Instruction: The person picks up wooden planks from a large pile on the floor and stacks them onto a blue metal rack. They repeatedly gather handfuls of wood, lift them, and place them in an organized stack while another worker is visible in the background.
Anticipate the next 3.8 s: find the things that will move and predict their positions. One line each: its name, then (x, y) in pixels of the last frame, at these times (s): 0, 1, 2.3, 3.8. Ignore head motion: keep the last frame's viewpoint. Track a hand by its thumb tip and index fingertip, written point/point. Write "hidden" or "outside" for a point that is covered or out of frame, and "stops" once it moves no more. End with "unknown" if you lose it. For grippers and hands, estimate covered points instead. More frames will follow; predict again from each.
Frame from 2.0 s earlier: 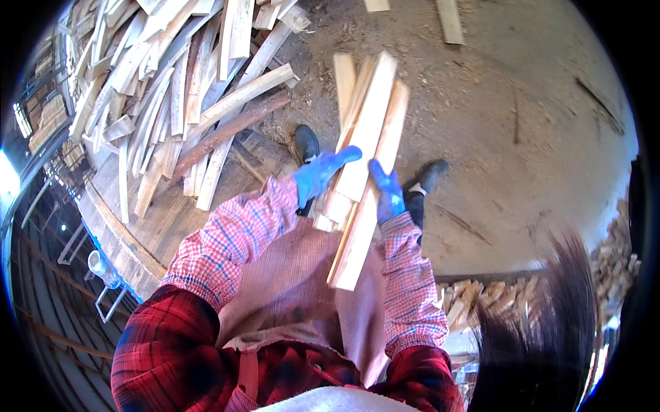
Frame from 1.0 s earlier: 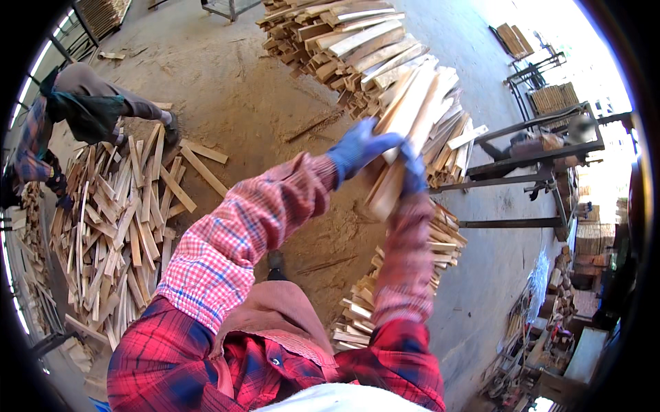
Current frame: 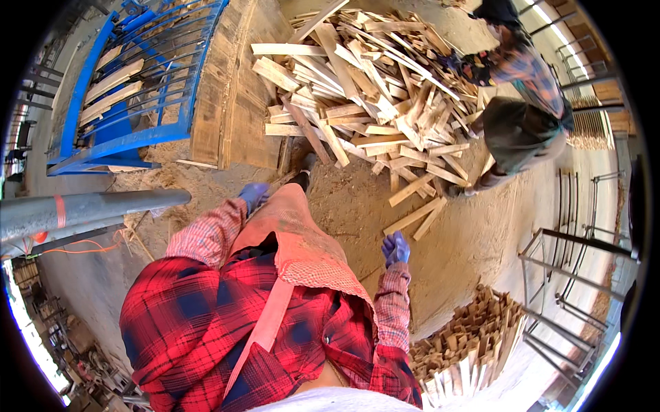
bundle of wide wooden planks: hidden (307, 25) (320, 49) (317, 69)
left hand: (266, 177)/(268, 182) (303, 36)/(297, 28) (344, 55)/(335, 53) (310, 70)/(320, 78)
right hand: (395, 227)/(390, 229) (379, 52)/(365, 56) (355, 72)/(348, 73) (327, 57)/(340, 61)

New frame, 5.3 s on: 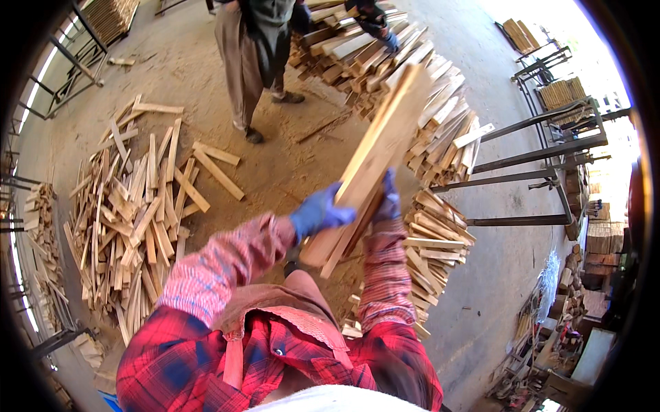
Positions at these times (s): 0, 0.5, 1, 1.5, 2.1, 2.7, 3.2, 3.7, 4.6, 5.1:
single pale wooden plank: (136, 351) (136, 351) (136, 351) (126, 314) (150, 303) (380, 147) hidden hidden hidden hidden
bundle of rough wooden planks: hidden hidden hidden hidden hidden hidden hidden hidden (144, 183) (152, 202)
left hand: (352, 213)/(351, 189) (300, 167)/(288, 139) (208, 331)/(210, 334) (139, 339)/(130, 341) (157, 307)/(164, 298) (219, 222)/(222, 224) (192, 265)/(195, 265) (160, 281)/(165, 287) (142, 193)/(137, 205) (153, 217)/(149, 224)
right hand: (389, 173)/(373, 163) (359, 163)/(359, 165) (228, 233)/(234, 229) (200, 280)/(210, 274) (174, 292)/(177, 295) (368, 151)/(382, 146) (280, 177)/(283, 177) (192, 208)/(196, 208) (155, 180)/(162, 180) (166, 203)/(172, 204)

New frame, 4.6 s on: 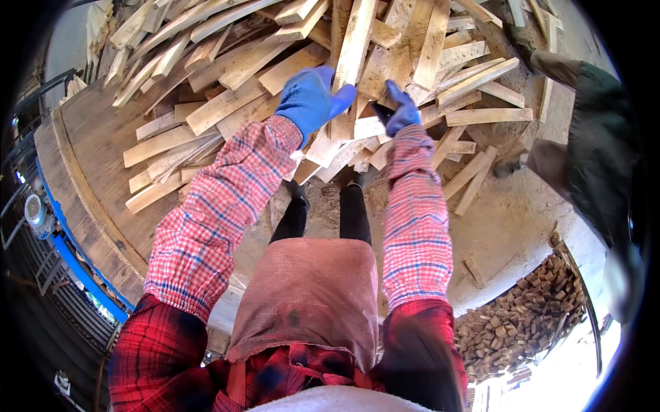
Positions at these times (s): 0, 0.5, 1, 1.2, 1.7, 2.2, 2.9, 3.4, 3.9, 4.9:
bundle of rough wooden planks: (376, 62) (345, 99) (348, 107) (341, 140) (335, 297) (368, 288) (420, 372) outside hidden hidden
left hand: (354, 89)/(326, 68) (316, 137)/(302, 108) (333, 137)/(326, 112) (319, 203)/(315, 170) (316, 333)/(325, 314) (365, 297)/(364, 293) (392, 387)/(406, 373) outside (376, 362)/(390, 346) (263, 303)/(258, 291)
right hand: (389, 81)/(391, 83) (352, 138)/(354, 136) (363, 139)/(363, 132) (348, 193)/(354, 180) (337, 313)/(338, 297) (369, 295)/(366, 287) (391, 372)/(395, 367) outside/(441, 411) (370, 380)/(368, 375) (374, 330)/(371, 328)

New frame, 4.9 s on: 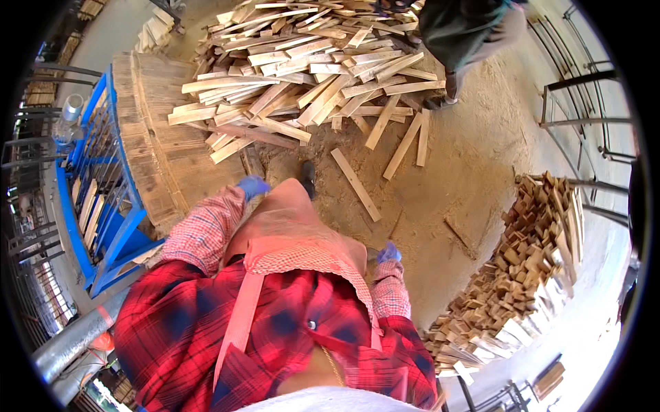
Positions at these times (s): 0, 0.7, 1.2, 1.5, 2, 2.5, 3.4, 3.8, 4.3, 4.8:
bundle of yellowish wooden planks: hidden hidden hidden hidden (374, 76) (377, 75) (375, 87) (376, 93) (355, 116) (354, 133)
left hand: (270, 189)/(263, 188) (309, 144)/(306, 149) (310, 90)/(306, 92) (343, 63)/(337, 55) (361, 56)/(351, 50) (367, 56)/(356, 49) (375, 73)/(367, 71) (377, 83)/(363, 74) (358, 110)/(354, 113) (359, 127)/(356, 137)
right hand: (385, 237)/(382, 239) (354, 134)/(354, 137) (352, 125)/(353, 129) (374, 104)/(376, 110) (378, 78)/(386, 82) (375, 70)/(374, 73) (374, 80)/(372, 82) (380, 88)/(371, 91) (357, 116)/(350, 120) (358, 139)/(351, 141)

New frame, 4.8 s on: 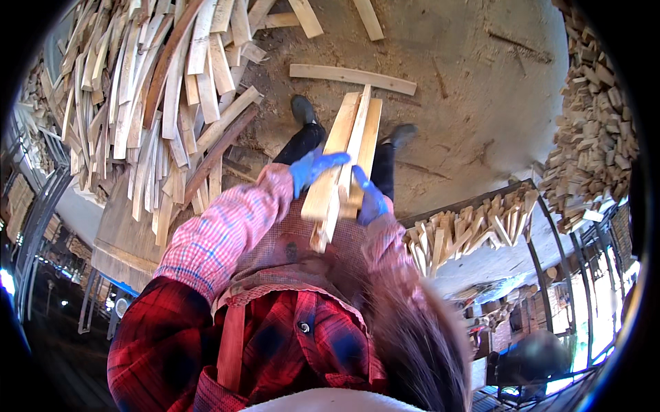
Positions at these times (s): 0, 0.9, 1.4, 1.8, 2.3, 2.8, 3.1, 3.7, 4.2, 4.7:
bundle of yellowish wooden planks: (345, 163) (566, 284) (590, 270) hidden hidden hidden hidden hidden hidden hidden
long thin wooden plank: (353, 76) (353, 76) (353, 76) (353, 76) (354, 62) outside outside (415, 42) (559, 222) hidden
flat tan wooden plank: (305, 16) (305, 16) (305, 16) (305, 16) (305, 16) outside outside (393, 82) (526, 267) hidden
pair of wooden planks: (368, 19) (368, 19) (368, 19) (368, 19) (368, 19) (368, 19) (368, 19) (394, 60) (582, 272) hidden
left hand: (349, 161)/(351, 160) (551, 323)/(565, 296) (497, 247)/(498, 228) (357, 183)/(351, 180) outside (365, 3)/outside outside (394, 109)/(390, 99) (506, 268)/(511, 235) (552, 317)/(564, 300)
right hand: (359, 173)/(347, 172) (545, 309)/(551, 290) (498, 216)/(496, 213) (430, 152)/(431, 147) (391, 80)/(399, 58) (444, 39)/(451, 35) outside (396, 89)/(403, 74) (501, 244)/(510, 229) (571, 245)/(571, 239)

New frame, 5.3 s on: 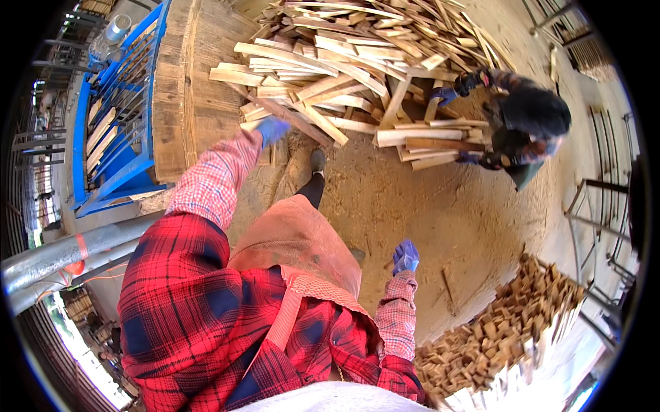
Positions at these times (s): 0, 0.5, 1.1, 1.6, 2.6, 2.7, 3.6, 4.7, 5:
bundle of mixed wooden planks: hidden (325, 57) (345, 60) (363, 77) (315, 201) (313, 216) (376, 311) hidden hidden
left hand: (286, 127)/(284, 132) (304, 56)/(300, 60) (335, 51)/(335, 52) (372, 64)/(367, 68) (307, 201)/(312, 192) (306, 217)/(309, 209) (355, 312)/(374, 299) (385, 149)/(382, 153) (337, 152)/(329, 154)
right hand: (405, 242)/(404, 244) (368, 147)/(366, 155) (374, 63)/(357, 67) (378, 80)/(367, 80) (331, 200)/(323, 201) (330, 218)/(320, 216) (364, 327)/(365, 314) (392, 305)/(390, 303) (386, 255)/(383, 259)

